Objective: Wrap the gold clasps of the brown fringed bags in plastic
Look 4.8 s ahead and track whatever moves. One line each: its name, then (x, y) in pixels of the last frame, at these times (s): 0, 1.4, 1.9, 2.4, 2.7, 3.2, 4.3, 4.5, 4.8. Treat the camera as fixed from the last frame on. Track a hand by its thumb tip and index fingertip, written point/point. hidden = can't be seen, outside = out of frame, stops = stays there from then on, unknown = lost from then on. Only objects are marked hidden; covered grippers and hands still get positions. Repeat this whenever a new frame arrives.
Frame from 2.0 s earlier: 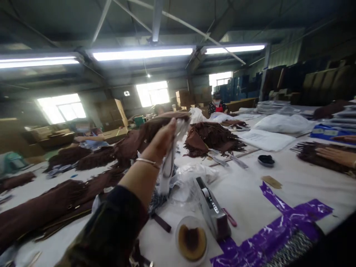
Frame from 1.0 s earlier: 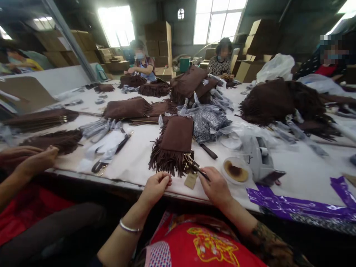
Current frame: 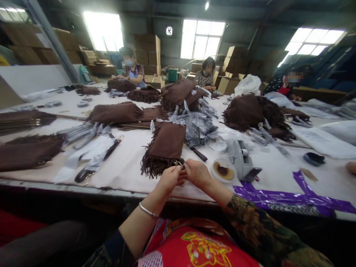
small clear plastic bag: hidden hidden (210, 156) (192, 182) (191, 182) (191, 180) (182, 175) (182, 171) (181, 170)

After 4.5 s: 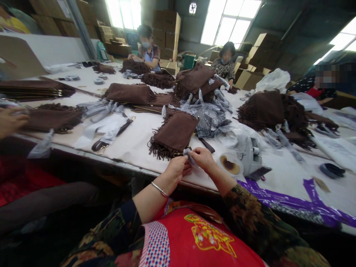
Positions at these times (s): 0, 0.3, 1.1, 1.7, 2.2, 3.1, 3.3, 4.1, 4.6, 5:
small clear plastic bag: (189, 156) (188, 156) (189, 161) (184, 166) (177, 173) (185, 170) (185, 170) (181, 167) stops
left hand: (190, 157)/(190, 157) (188, 156)/(189, 155) (188, 157)/(190, 157) (186, 165)/(184, 171) (176, 167)/(181, 169) (184, 163)/(186, 165) (185, 162)/(186, 164) (187, 165)/(187, 169) (184, 163)/(182, 165) (185, 159)/(186, 165)
right hand: (189, 151)/(190, 156) (190, 151)/(190, 155) (191, 158)/(191, 163) (185, 173)/(184, 176) (185, 167)/(182, 165) (186, 160)/(183, 161) stops

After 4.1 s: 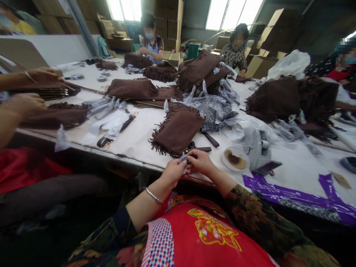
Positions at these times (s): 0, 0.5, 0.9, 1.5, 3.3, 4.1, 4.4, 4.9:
right hand: (187, 157)/(186, 159) (187, 154)/(185, 155) (188, 154)/(187, 156) (187, 158)/(183, 158) (273, 154)/(273, 157) (259, 173)/(262, 177) (198, 165)/(200, 171) (179, 158)/(186, 163)

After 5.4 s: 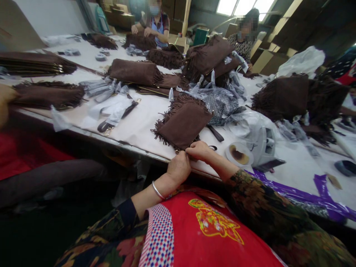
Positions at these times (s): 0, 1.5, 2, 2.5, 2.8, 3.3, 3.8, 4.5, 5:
brown fringed bag: (184, 124) (184, 125) (184, 122) (188, 121) (191, 124) (191, 124) (191, 123) (194, 123) (194, 122)
small clear plastic bag: hidden (189, 152) (189, 156) (198, 153) (201, 155) (202, 156) (203, 157) (199, 142) (199, 142)
left hand: (187, 156)/(186, 158) (192, 152)/(193, 160) (190, 151)/(195, 158) (192, 150)/(190, 148) (188, 152)/(185, 155) (191, 150)/(184, 154) (187, 138)/(182, 144) (187, 133)/(181, 136) (193, 109)/(190, 110)

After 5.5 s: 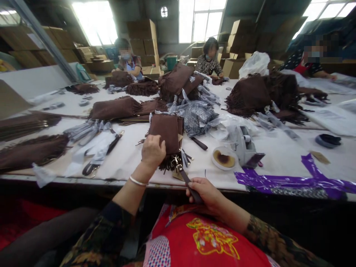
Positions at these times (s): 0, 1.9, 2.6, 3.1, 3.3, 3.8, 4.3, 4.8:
brown fringed bag: (165, 135) (157, 138) (158, 140) (162, 140) stops
long clear plastic sleeve: hidden hidden (211, 133) (194, 188) (193, 175) (196, 180) (195, 194) (195, 194)
left hand: (165, 144)/(162, 139) (183, 169)/(184, 173) (182, 169)/(182, 173) (184, 173)/(187, 172) (185, 174)/(183, 176) (186, 177)/(187, 178) (179, 170)/(178, 168) (181, 172)/(181, 170)
right hand: (188, 184)/(189, 189) (196, 128)/(199, 126) (208, 130)/(207, 134) (193, 181)/(197, 185) (190, 159)/(191, 162) (192, 171)/(197, 178) (190, 190)/(191, 194) (189, 189)/(190, 192)

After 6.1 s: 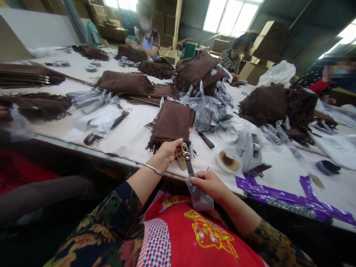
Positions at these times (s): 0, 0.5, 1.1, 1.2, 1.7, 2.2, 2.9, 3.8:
long clear plastic sleeve: (200, 195) (191, 176) (191, 175) (189, 175) (168, 183) (166, 186) (160, 197) (166, 179)
left hand: (183, 139)/(182, 142) (183, 139)/(181, 141) (181, 154)/(178, 157) (184, 153)/(182, 157) (177, 154)/(177, 158) (178, 154)/(177, 158) (177, 161)/(178, 167) (179, 158)/(178, 162)
right hand: (189, 178)/(190, 184) (183, 143)/(186, 151) (180, 142)/(183, 148) (180, 142)/(182, 148) (179, 143)/(183, 151) (180, 156)/(175, 154) (178, 156)/(175, 159) (271, 154)/(268, 157)

